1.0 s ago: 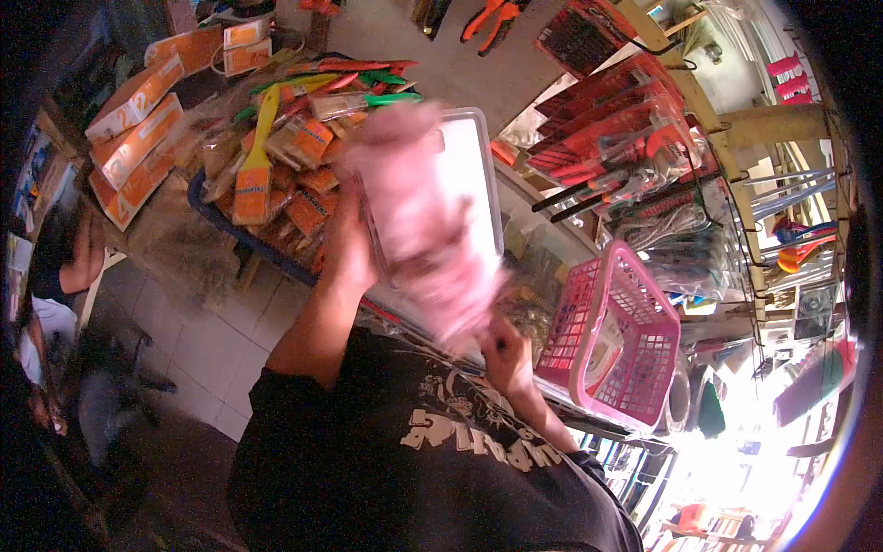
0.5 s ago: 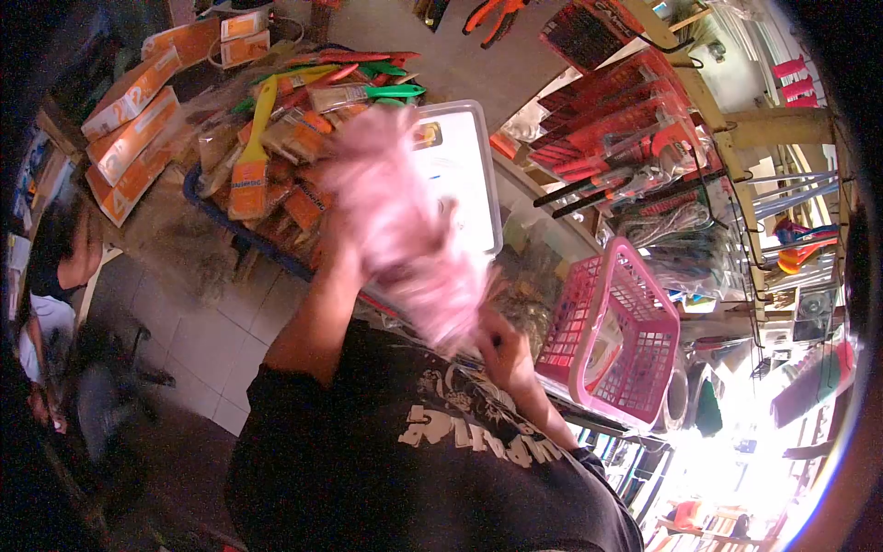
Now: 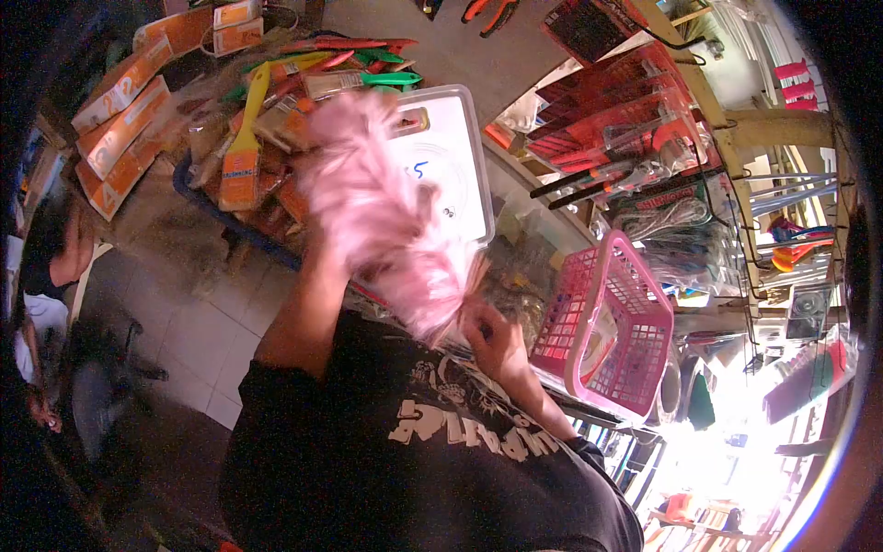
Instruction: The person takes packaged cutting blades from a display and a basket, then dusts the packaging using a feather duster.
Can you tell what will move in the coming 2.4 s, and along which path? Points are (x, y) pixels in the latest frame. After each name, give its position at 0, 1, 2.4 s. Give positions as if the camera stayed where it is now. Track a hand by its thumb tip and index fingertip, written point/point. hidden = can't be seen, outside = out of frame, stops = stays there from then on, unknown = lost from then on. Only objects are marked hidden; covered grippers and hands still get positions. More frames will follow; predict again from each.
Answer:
pink feather duster: (386, 221) (411, 216) (474, 265)
white cutting blade package with clear rim: (418, 177) (406, 190) (532, 254)
left hand: (324, 156)/(378, 143) (323, 156)/(363, 140) (503, 203)/(559, 236)
right hand: (473, 310)/(475, 299) (472, 320)/(476, 315) (504, 360)/(504, 352)

